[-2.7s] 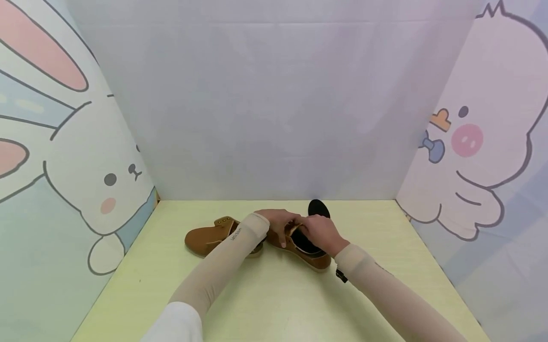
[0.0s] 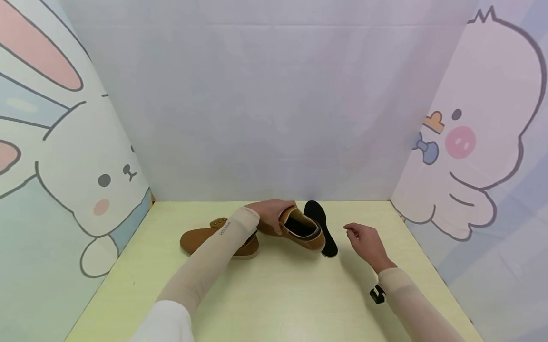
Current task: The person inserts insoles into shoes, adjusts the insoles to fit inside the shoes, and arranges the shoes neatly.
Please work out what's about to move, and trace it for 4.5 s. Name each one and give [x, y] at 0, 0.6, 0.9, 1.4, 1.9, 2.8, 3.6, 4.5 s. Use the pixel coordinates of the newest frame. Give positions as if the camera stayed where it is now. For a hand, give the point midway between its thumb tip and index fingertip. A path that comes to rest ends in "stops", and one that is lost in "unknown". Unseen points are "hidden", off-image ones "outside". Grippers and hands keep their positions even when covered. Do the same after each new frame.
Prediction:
brown leather shoe: [289, 227] [256, 204] [239, 203] [229, 207] [228, 211] stops
left hand: [289, 227] [255, 203] [237, 202] [224, 208] [226, 212] [227, 209] [223, 201] [220, 235]
right hand: [348, 232] [345, 234] [344, 236] [343, 239] [341, 243] [339, 243] [334, 241] [334, 243]

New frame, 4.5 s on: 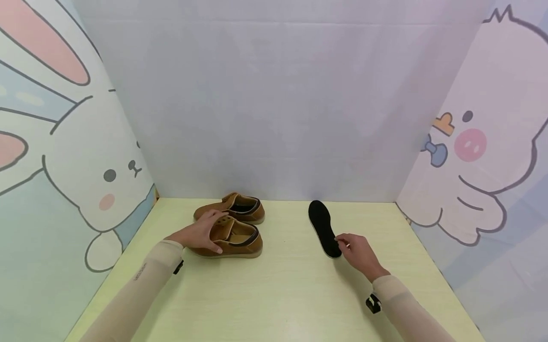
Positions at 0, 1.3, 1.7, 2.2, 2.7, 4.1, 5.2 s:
brown leather shoe: [225, 238] [229, 240] [248, 240] [281, 242] [297, 244] stops
left hand: [223, 234] [226, 237] [244, 236] [278, 240] [295, 242] [298, 228] [301, 250]
right hand: [339, 244] [337, 244] [336, 242] [340, 243] [344, 244] [330, 236] [315, 233]

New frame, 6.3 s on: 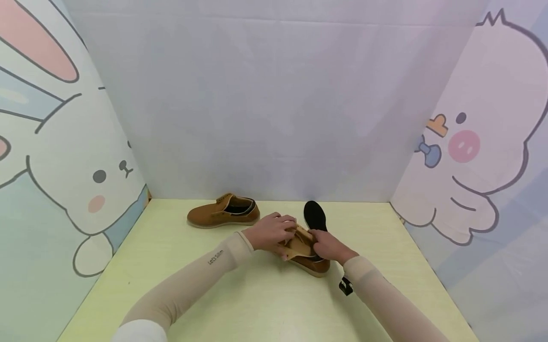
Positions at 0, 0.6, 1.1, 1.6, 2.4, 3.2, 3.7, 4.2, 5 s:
black insole with blue underside: [317, 222] [317, 222] [317, 222] [317, 222] [317, 222] [317, 222] [317, 227] [320, 229] [335, 233]
right hand: [312, 241] [313, 241] [311, 242] [312, 241] [312, 244] [308, 229] [313, 226] [322, 242] [339, 241]

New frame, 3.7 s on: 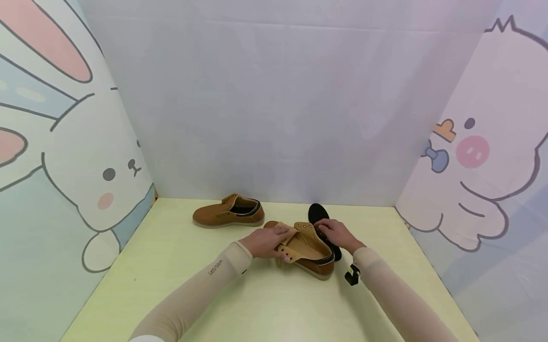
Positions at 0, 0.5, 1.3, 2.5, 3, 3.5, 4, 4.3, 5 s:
black insole with blue underside: [323, 229] [325, 231] [340, 236] [340, 236] [350, 228] [341, 233] [334, 245] [329, 245] [312, 243]
right hand: [318, 228] [326, 245] [344, 244] [344, 243] [356, 235] [351, 238] [336, 249] [330, 248] [314, 250]

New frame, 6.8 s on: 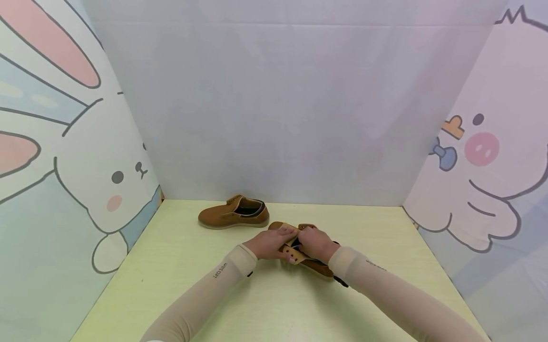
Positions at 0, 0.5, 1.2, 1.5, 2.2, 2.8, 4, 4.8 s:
right hand: [301, 250] [298, 247] [297, 248] [298, 248] [297, 247] [298, 248] [320, 265] [327, 266]

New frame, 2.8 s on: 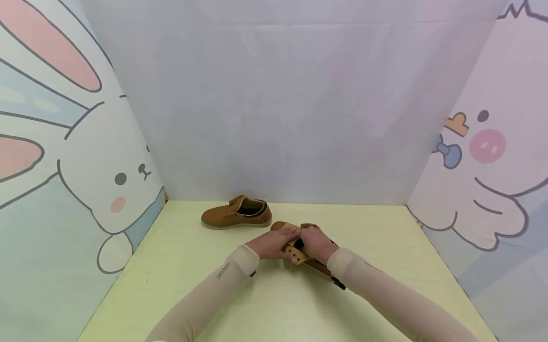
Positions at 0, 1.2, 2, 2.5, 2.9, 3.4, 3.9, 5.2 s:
right hand: [301, 248] [323, 265] [330, 266] [331, 264] stops

